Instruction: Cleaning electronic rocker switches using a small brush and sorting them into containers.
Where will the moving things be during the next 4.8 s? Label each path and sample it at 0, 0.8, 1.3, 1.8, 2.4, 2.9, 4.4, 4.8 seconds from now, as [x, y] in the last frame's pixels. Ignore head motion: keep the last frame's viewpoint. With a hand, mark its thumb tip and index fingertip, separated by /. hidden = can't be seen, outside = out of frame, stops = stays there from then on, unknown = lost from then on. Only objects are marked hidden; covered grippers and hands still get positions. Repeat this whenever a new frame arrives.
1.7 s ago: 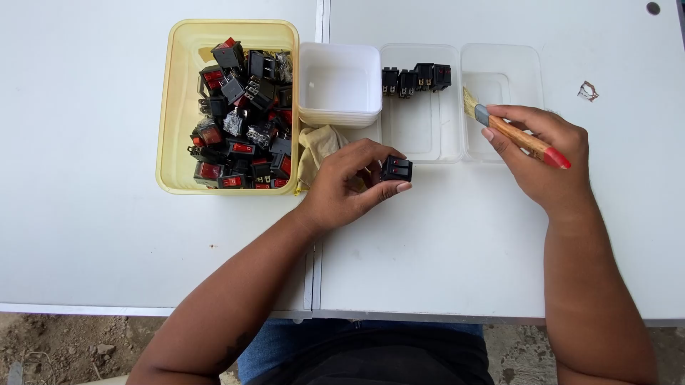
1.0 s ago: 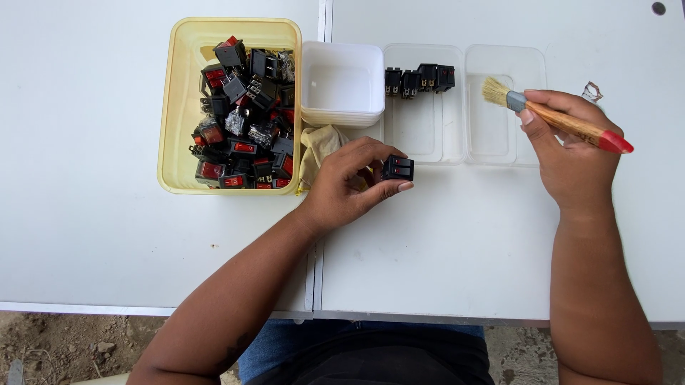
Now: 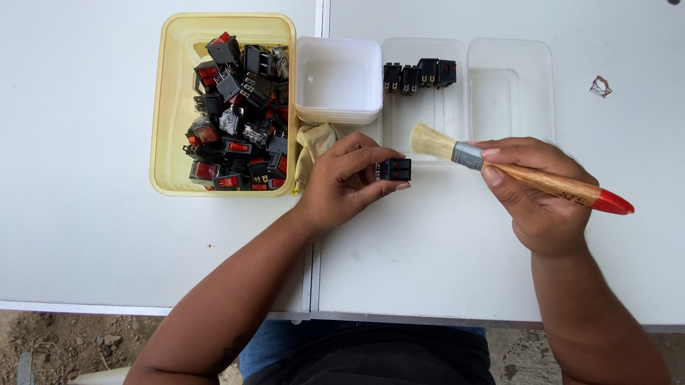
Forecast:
black double rocker switch: [395, 169] [389, 155] [383, 149] stops
wooden paintbrush with red tip: [519, 173] [509, 195] [493, 187] [493, 167] [485, 202] [489, 197] [487, 187] [491, 193]
left hand: [402, 189]/[398, 155] [394, 173]/[393, 150] [387, 167]/[386, 144] stops
right hand: [489, 168]/[491, 160] [479, 195]/[478, 191] [467, 188]/[465, 182] [467, 162]/[468, 159] [460, 210]/[460, 205] [469, 203]/[465, 199] [461, 188]/[458, 183] [470, 201]/[466, 195]

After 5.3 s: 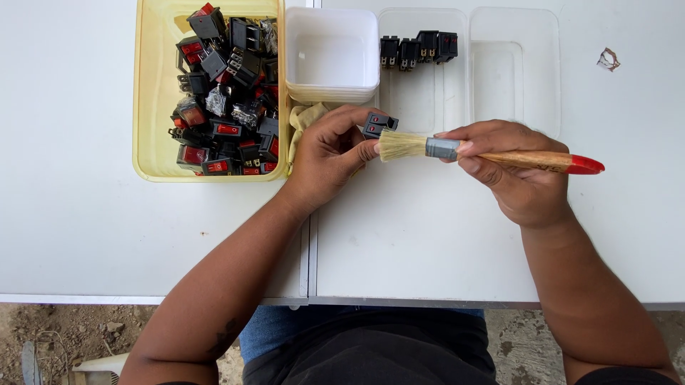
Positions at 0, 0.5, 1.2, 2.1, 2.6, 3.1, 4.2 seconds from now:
black double rocker switch: [380, 125] [379, 130] [389, 136] [388, 139] [381, 134] [382, 134] [382, 151]
wooden paintbrush with red tip: [491, 155] [490, 157] [478, 173] [462, 197] [499, 177] [495, 186] [480, 207]
left hand: [382, 142]/[384, 120] [386, 146]/[387, 126] [395, 153]/[390, 123] [396, 151]/[387, 125] [394, 149]/[383, 126] [395, 149]/[383, 126] [398, 162]/[387, 138]
right hand: [467, 159]/[463, 152] [466, 159]/[462, 158] [452, 178]/[448, 181] [432, 199]/[423, 202] [465, 173]/[466, 172] [468, 181]/[469, 170] [460, 207]/[456, 195]

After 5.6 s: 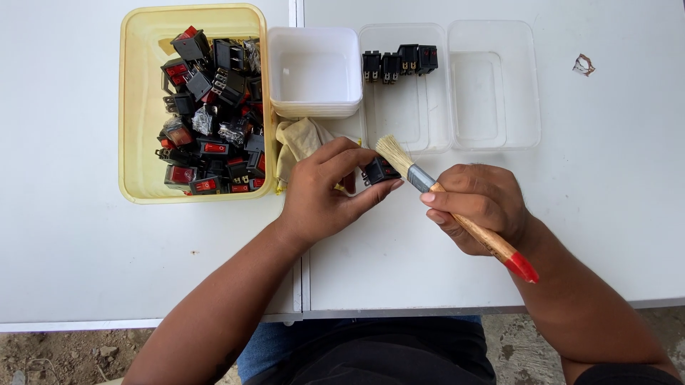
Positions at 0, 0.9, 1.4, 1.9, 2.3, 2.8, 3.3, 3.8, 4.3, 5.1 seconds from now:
black double rocker switch: [379, 171] [380, 185] [386, 169] [379, 157] [377, 156] [369, 144] [363, 140] [363, 136] [374, 149] [375, 149]
wooden paintbrush with red tip: [455, 209] [507, 191] [529, 147] [515, 152] [521, 146] [476, 172] [510, 147] [480, 173] [496, 169] [512, 146]
left hand: [391, 182]/[378, 157] [392, 201]/[358, 200] [393, 182]/[391, 171] [387, 169]/[384, 156] [385, 169]/[381, 154] [375, 155]/[374, 138] [366, 150]/[365, 133] [363, 148]/[364, 125] [387, 169]/[380, 143] [382, 164]/[389, 131]
right hand: [434, 211]/[430, 205] [492, 198]/[470, 194] [520, 144]/[500, 151] [502, 147]/[486, 156] [512, 142]/[494, 147] [463, 177]/[446, 172] [500, 148]/[484, 143] [463, 177]/[447, 163] [482, 170]/[464, 157] [509, 146]/[483, 134]

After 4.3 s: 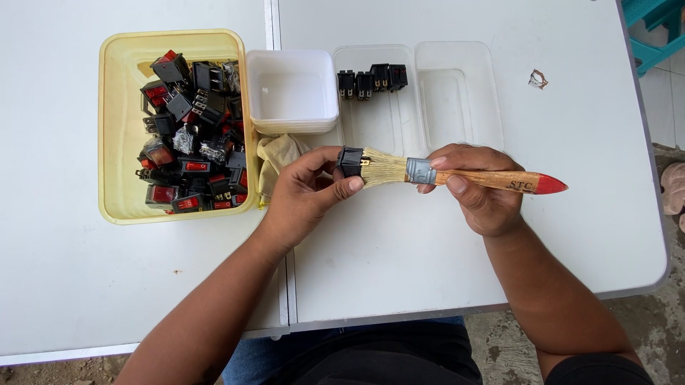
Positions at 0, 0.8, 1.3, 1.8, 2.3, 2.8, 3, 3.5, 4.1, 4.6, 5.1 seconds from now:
black double rocker switch: [352, 161] [353, 161] [349, 162] [349, 162] [343, 154] [346, 159] [345, 157] [341, 155] [356, 165] [353, 166] [367, 184]
wooden paintbrush with red tip: [463, 176] [475, 155] [458, 178] [455, 176] [467, 185] [474, 167] [451, 195] [476, 147] [460, 185] [466, 168] [480, 139]
left hand: [365, 180]/[357, 155] [359, 175]/[364, 144] [351, 176]/[357, 148] [353, 178]/[356, 148] [347, 170]/[349, 141] [352, 174]/[354, 143] [352, 172]/[354, 142] [349, 170]/[347, 145] [356, 184]/[342, 168] [353, 184]/[342, 163] [358, 189]/[359, 162]
right hand: [451, 177]/[434, 166] [472, 155]/[450, 144] [446, 182]/[426, 170] [444, 181]/[424, 168] [465, 185]/[440, 175] [463, 173]/[448, 155] [437, 202]/[418, 192] [467, 145]/[451, 127] [448, 187]/[427, 177] [445, 166]/[434, 151] [472, 133]/[458, 127]

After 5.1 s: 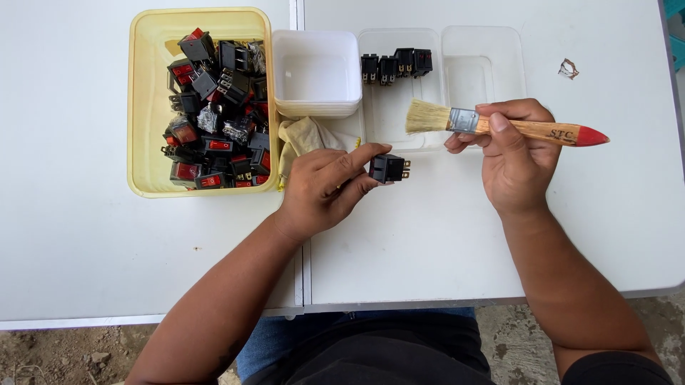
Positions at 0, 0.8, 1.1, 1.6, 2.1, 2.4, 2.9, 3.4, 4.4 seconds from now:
black double rocker switch: [389, 168] [384, 160] [383, 161] [390, 169] [385, 161] [374, 153] [370, 146] [367, 147] [361, 133]
wooden paintbrush with red tip: [506, 126] [511, 142] [508, 142] [475, 164] [488, 138] [487, 146] [481, 159] [496, 154] [464, 201]
left hand: [378, 173]/[381, 145] [381, 176]/[383, 137] [381, 176]/[382, 137] [385, 182]/[392, 147] [382, 173]/[385, 139] [374, 167]/[374, 135] [370, 158]/[370, 128] [368, 159]/[366, 127] [362, 146]/[357, 112]
right hand: [499, 120]/[484, 113] [514, 137]/[498, 130] [514, 138]/[494, 127] [478, 150]/[455, 163] [497, 133]/[465, 129] [495, 138]/[464, 138] [483, 155]/[456, 149] [510, 143]/[476, 148] [466, 203]/[436, 200]

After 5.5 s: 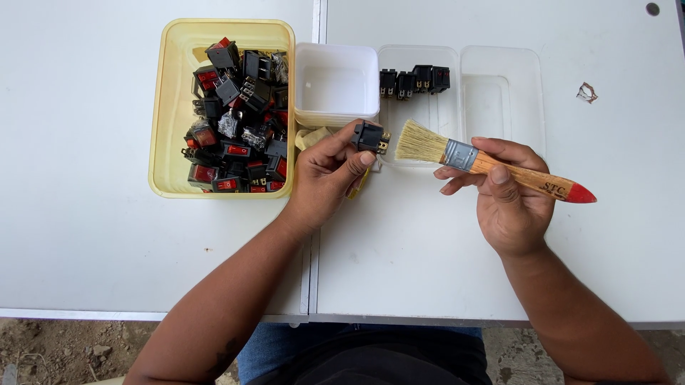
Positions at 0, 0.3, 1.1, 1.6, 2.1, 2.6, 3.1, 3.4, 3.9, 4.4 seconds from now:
black double rocker switch: [370, 137] [372, 141] [375, 148] [379, 153] [379, 148] [374, 139] [366, 133] [372, 140] [372, 141] [369, 135]
wooden paintbrush with red tip: [495, 167] [495, 167] [490, 172] [489, 174] [486, 176] [485, 171] [482, 191] [474, 188] [472, 186] [462, 193]
left hand: [369, 156]/[369, 117] [373, 159]/[375, 127] [380, 165]/[381, 138] [383, 168]/[385, 143] [380, 167]/[382, 134] [371, 157]/[377, 136] [357, 133]/[348, 161] [363, 139]/[357, 163] [367, 144]/[355, 164] [365, 142]/[359, 161]
right hand: [499, 170]/[480, 145] [500, 171]/[483, 148] [495, 176]/[477, 152] [493, 179]/[476, 156] [491, 183]/[475, 156] [489, 179]/[475, 148] [473, 192]/[472, 178] [463, 187]/[459, 171] [459, 188]/[456, 171] [449, 193]/[445, 177]

